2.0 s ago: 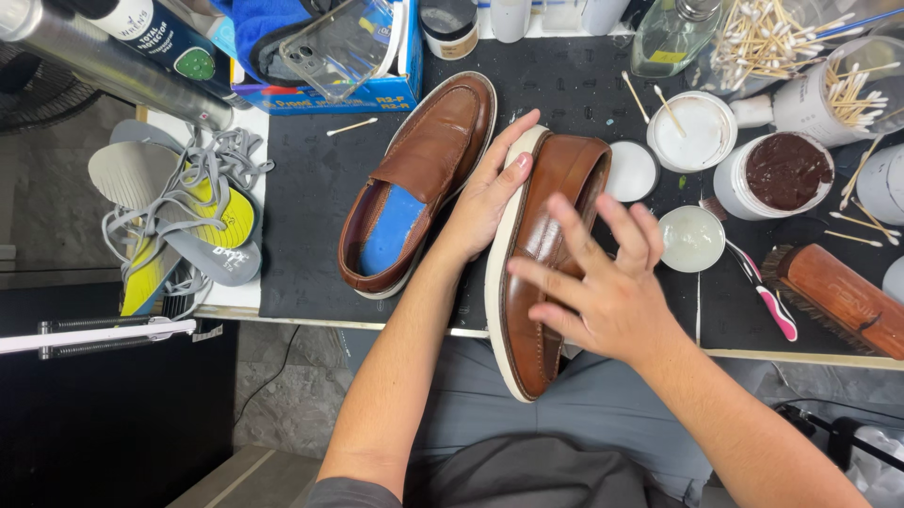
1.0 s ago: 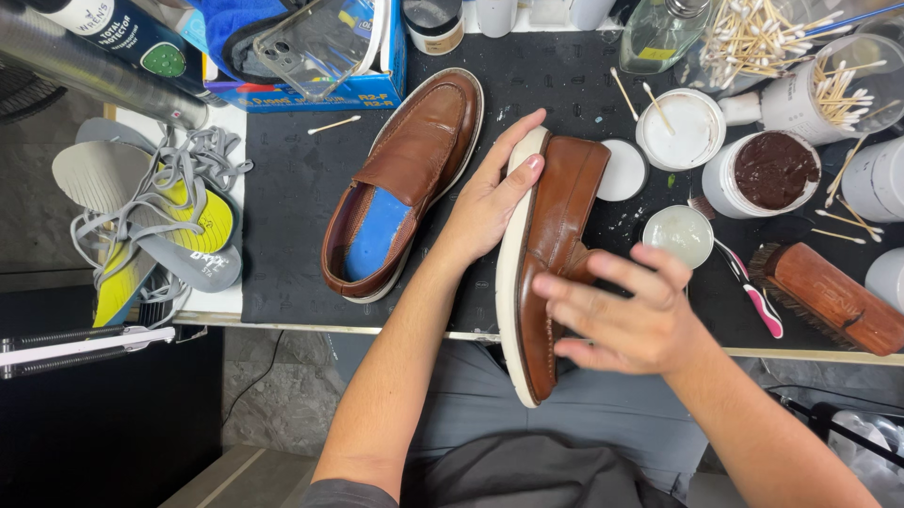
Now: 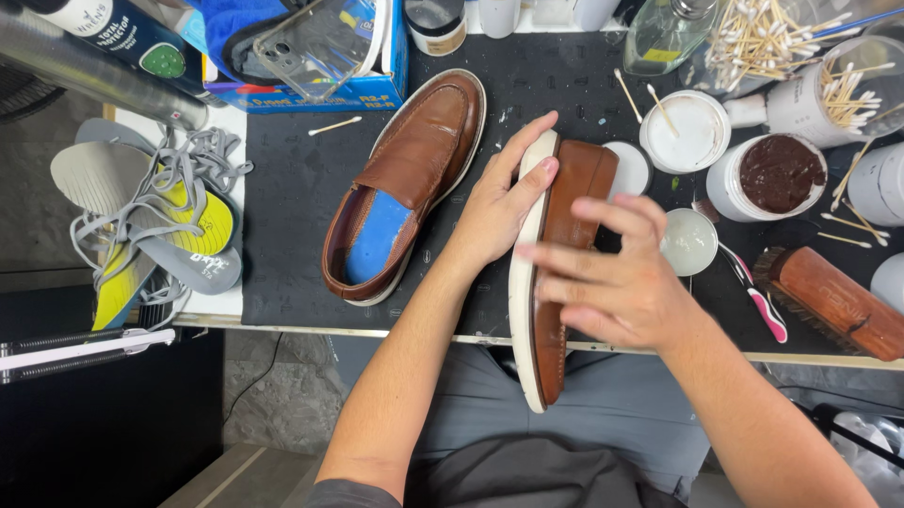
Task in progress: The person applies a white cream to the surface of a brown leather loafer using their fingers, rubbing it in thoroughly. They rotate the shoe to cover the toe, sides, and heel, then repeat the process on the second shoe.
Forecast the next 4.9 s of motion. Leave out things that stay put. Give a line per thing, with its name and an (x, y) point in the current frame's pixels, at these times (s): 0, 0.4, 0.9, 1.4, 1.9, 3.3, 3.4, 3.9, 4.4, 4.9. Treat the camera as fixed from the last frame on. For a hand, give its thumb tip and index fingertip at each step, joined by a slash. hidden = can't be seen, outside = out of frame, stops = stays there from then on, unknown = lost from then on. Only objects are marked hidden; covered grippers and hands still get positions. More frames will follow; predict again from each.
brown leather loafer: (557, 262) (527, 265) (530, 280) (536, 269) (529, 273) (540, 273) stops
left hand: (550, 165)/(549, 118) (502, 156)/(510, 111) (482, 155)/(511, 119) (485, 160)/(515, 127) (435, 162)/(498, 121) (464, 158)/(503, 130) (464, 155)/(505, 127) (508, 136)/(531, 77) (516, 149)/(529, 79) (518, 148)/(525, 77)
right hand: (559, 308)/(541, 283) (603, 399)/(583, 355) (566, 388)/(542, 324) (683, 294)/(684, 264) (672, 282)/(676, 251) (561, 328)/(547, 295) (553, 315)/(542, 280) (533, 302)/(530, 268) (539, 319)/(528, 278) (524, 356)/(521, 304)

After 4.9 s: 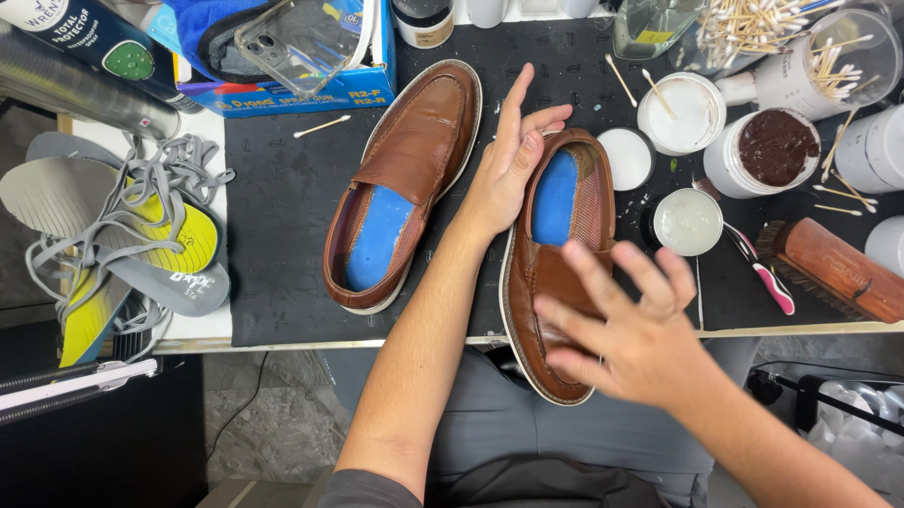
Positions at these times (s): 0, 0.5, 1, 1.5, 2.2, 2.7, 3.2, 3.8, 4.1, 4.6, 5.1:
brown leather loafer: (558, 264) (559, 264) (567, 271) (568, 264) (597, 259) (601, 262) (585, 270) stops
left hand: (528, 136)/(525, 66) (520, 144)/(523, 69) (513, 143)/(520, 66) (502, 145)/(510, 63) (502, 206)/(507, 105) (596, 270)/(619, 144) (545, 243)/(623, 155) (551, 229)/(628, 156) (547, 225)/(626, 156) (554, 229)/(627, 148) (549, 214)/(634, 152)
right hand: (545, 350)/(538, 297) (552, 393)/(538, 324) (596, 358)/(577, 298) (596, 387)/(566, 335) (701, 259)/(706, 223) (681, 273)/(678, 235) (603, 319)/(583, 269) (683, 264)/(685, 226) (627, 322)/(621, 272) (593, 298)/(584, 250) (567, 311)/(556, 262)

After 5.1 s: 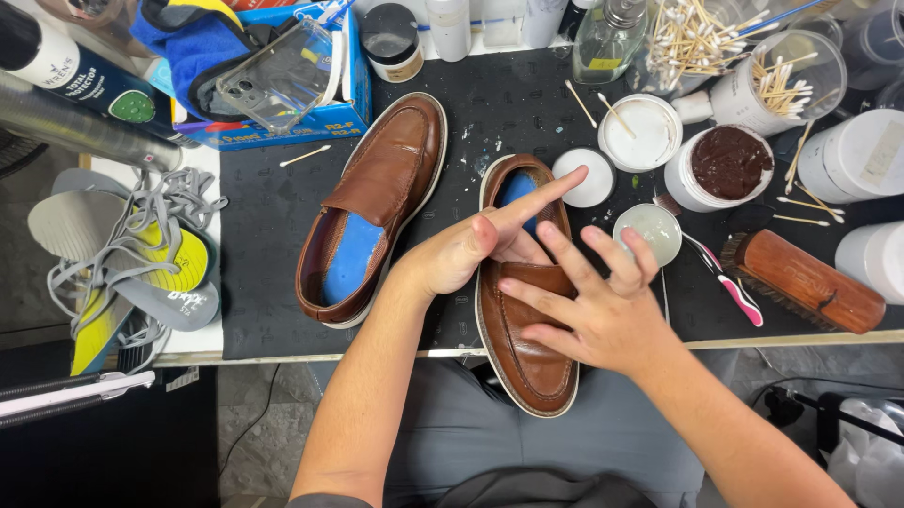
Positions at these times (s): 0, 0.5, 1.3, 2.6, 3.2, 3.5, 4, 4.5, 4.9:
left hand: (469, 236)/(576, 175) (484, 217)/(577, 182) (529, 235)/(573, 174) (529, 246)/(580, 181) (565, 272)/(584, 173) (563, 286)/(583, 184) (559, 282)/(586, 185) (561, 278)/(588, 184) (563, 272)/(585, 183)
right hand: (525, 325)/(513, 278) (577, 382)/(548, 329) (570, 381)/(543, 324) (572, 445)/(549, 392) (553, 438)/(544, 403) (560, 440)/(549, 405) (649, 290)/(646, 253) (644, 336)/(634, 295) (569, 435)/(558, 405)

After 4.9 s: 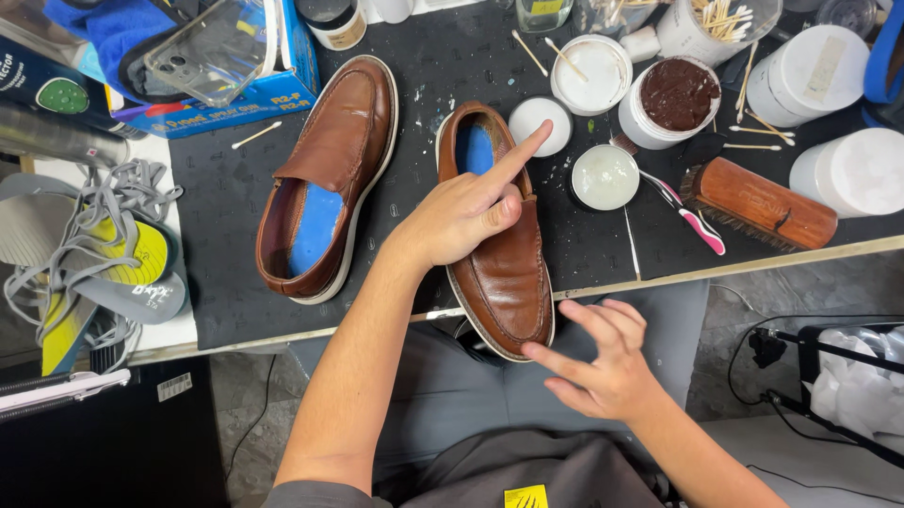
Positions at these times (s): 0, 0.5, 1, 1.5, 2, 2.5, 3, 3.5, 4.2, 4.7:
brown leather loafer: (494, 233) (500, 233) (502, 233) (485, 244) (530, 253) (422, 259) (444, 269) (438, 264) (437, 246) (448, 246)
left hand: (514, 210)/(536, 126) (512, 207)/(538, 124) (483, 235)/(525, 119) (361, 272)/(453, 144) (372, 361)/(404, 209) (559, 419)/(471, 322) (559, 417)/(485, 307) (551, 411)/(455, 299) (439, 331)/(332, 244) (446, 328)/(329, 239)
right hand: (545, 383)/(531, 355) (542, 377)/(529, 351) (564, 380)/(551, 337) (583, 275)/(564, 229) (642, 207)/(622, 180) (607, 211)/(592, 181) (516, 227)/(506, 174) (512, 227)/(505, 179) (466, 269)/(448, 230) (504, 271)/(484, 236)

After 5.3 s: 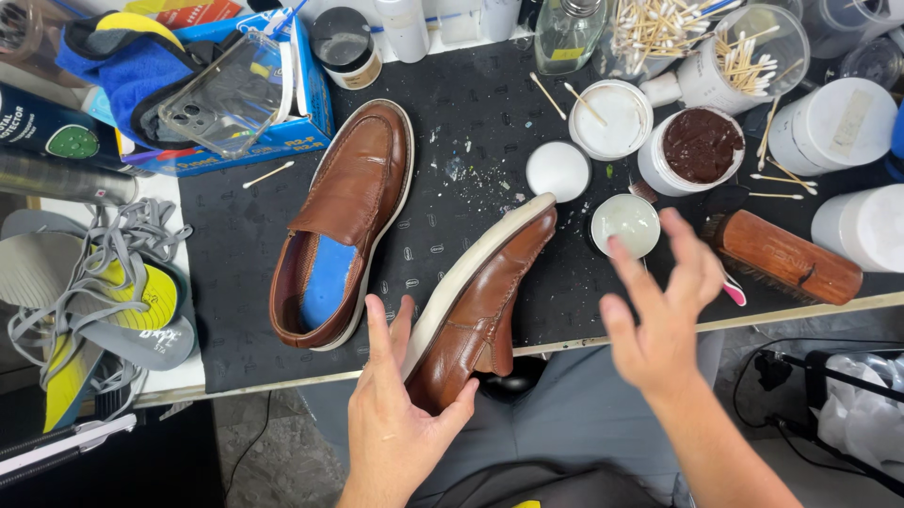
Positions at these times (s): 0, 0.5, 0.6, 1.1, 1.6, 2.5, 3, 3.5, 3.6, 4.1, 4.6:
brown leather loafer: (475, 301) (477, 305) (480, 304) (482, 305) (469, 292) (455, 281) (462, 279) (469, 280) (480, 282) (496, 289) (500, 283)
left hand: (474, 386)/(361, 295) (475, 391)/(369, 296) (477, 391)/(378, 298) (479, 390)/(376, 292) (464, 379)/(359, 277) (476, 358)/(351, 274) (479, 356)/(358, 269) (489, 358)/(377, 269) (498, 366)/(389, 278) (511, 369)/(405, 286) (519, 369)/(413, 283)
right hand: (600, 296)/(605, 247) (499, 346)/(480, 293) (515, 316)/(502, 261) (511, 344)/(491, 298) (517, 348)/(496, 288) (544, 374)/(522, 318) (522, 371)/(492, 322) (552, 360)/(524, 304) (550, 350)/(522, 293) (524, 367)/(493, 333) (508, 329)/(490, 291)

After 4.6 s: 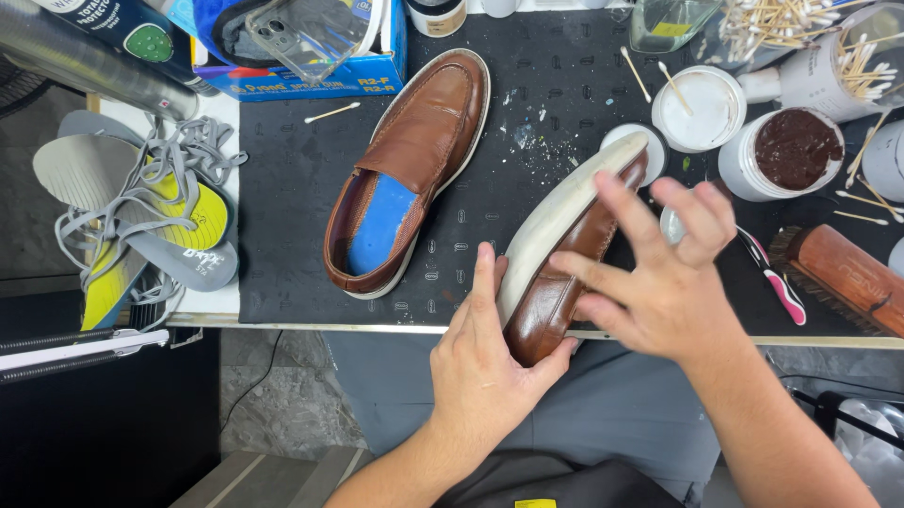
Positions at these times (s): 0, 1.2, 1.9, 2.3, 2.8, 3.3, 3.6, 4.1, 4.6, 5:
brown leather loafer: (568, 258) (552, 240) (535, 222) (523, 211) (524, 208) (580, 197) (593, 198) stops
left hand: (569, 350)/(477, 244) (456, 281)/(469, 230) (402, 297)/(449, 231) (400, 289)/(462, 231) (419, 278)/(494, 235) (503, 246)/(514, 207) (513, 246)/(520, 204) (529, 253)/(532, 208) (526, 251)/(529, 208) (523, 249)/(525, 207)
right hand: (569, 307)/(553, 266) (587, 430)/(603, 348) (693, 274)/(701, 235) (697, 275)/(701, 246) (699, 274)/(706, 238) (629, 378)/(622, 338) (607, 358)/(600, 318) (594, 357)/(584, 314) (591, 356)/(581, 311) (609, 350)/(601, 312)

